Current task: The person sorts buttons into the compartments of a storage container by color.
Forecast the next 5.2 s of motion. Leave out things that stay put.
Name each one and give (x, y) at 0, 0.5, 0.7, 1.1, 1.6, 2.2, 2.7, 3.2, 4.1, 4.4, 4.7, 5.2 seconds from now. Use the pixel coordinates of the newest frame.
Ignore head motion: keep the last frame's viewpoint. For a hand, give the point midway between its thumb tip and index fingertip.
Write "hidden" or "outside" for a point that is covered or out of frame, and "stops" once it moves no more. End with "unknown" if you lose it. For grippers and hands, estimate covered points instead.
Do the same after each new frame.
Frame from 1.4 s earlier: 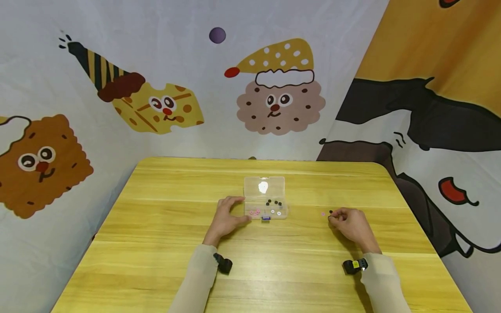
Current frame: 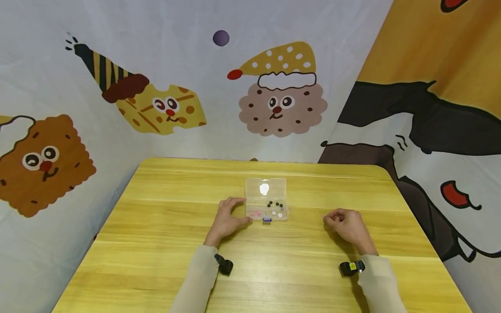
small black button: (324, 218) (315, 214) (310, 211) (300, 207) (288, 203) (277, 200) (275, 199) (273, 206) stops
right hand: (328, 220) (318, 216) (313, 214) (303, 210) (291, 206) (280, 203) (277, 201) (277, 200) (287, 204) (293, 206) (298, 210) (307, 213)

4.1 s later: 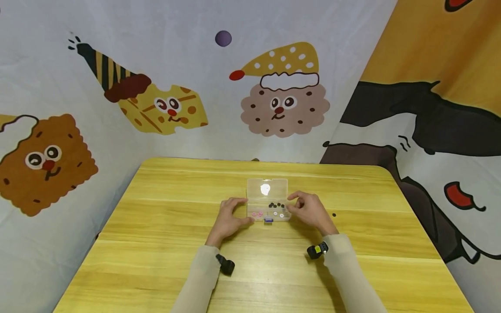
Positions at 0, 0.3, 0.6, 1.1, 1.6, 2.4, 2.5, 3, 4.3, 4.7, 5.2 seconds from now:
right hand: (289, 205) (295, 207) (300, 210) (309, 213) (320, 211) (333, 212) (334, 214) (336, 216) stops

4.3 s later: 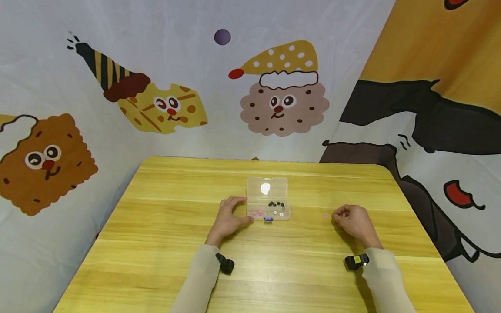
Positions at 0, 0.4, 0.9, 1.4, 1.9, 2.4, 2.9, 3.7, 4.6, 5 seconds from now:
small black button: (333, 215) (333, 215) (332, 215) (331, 214) (327, 213) (321, 212) (315, 210) (292, 203) (269, 202) (270, 201)
right hand: (338, 217) (338, 217) (337, 216) (335, 215) (330, 215) (326, 214) (319, 212) (294, 205) (271, 205) (272, 203)

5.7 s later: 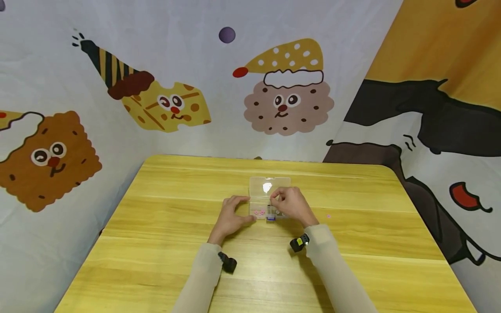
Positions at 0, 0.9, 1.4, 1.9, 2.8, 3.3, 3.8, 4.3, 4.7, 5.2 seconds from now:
right hand: (273, 201) (286, 199) (299, 204) (315, 209) (331, 217) stops

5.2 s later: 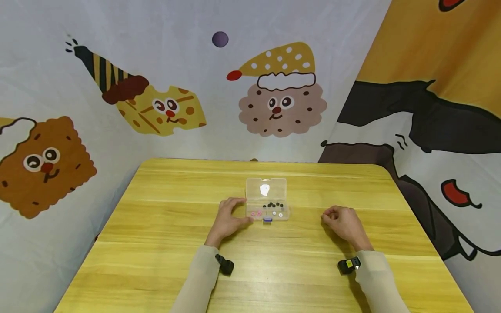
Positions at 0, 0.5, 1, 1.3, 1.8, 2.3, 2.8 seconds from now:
small pink button: (322, 217) (314, 212) (303, 208) (296, 207) (285, 205) (271, 205) hidden
right hand: (326, 217) (317, 212) (306, 209) (298, 208) (286, 206) (273, 206) unknown

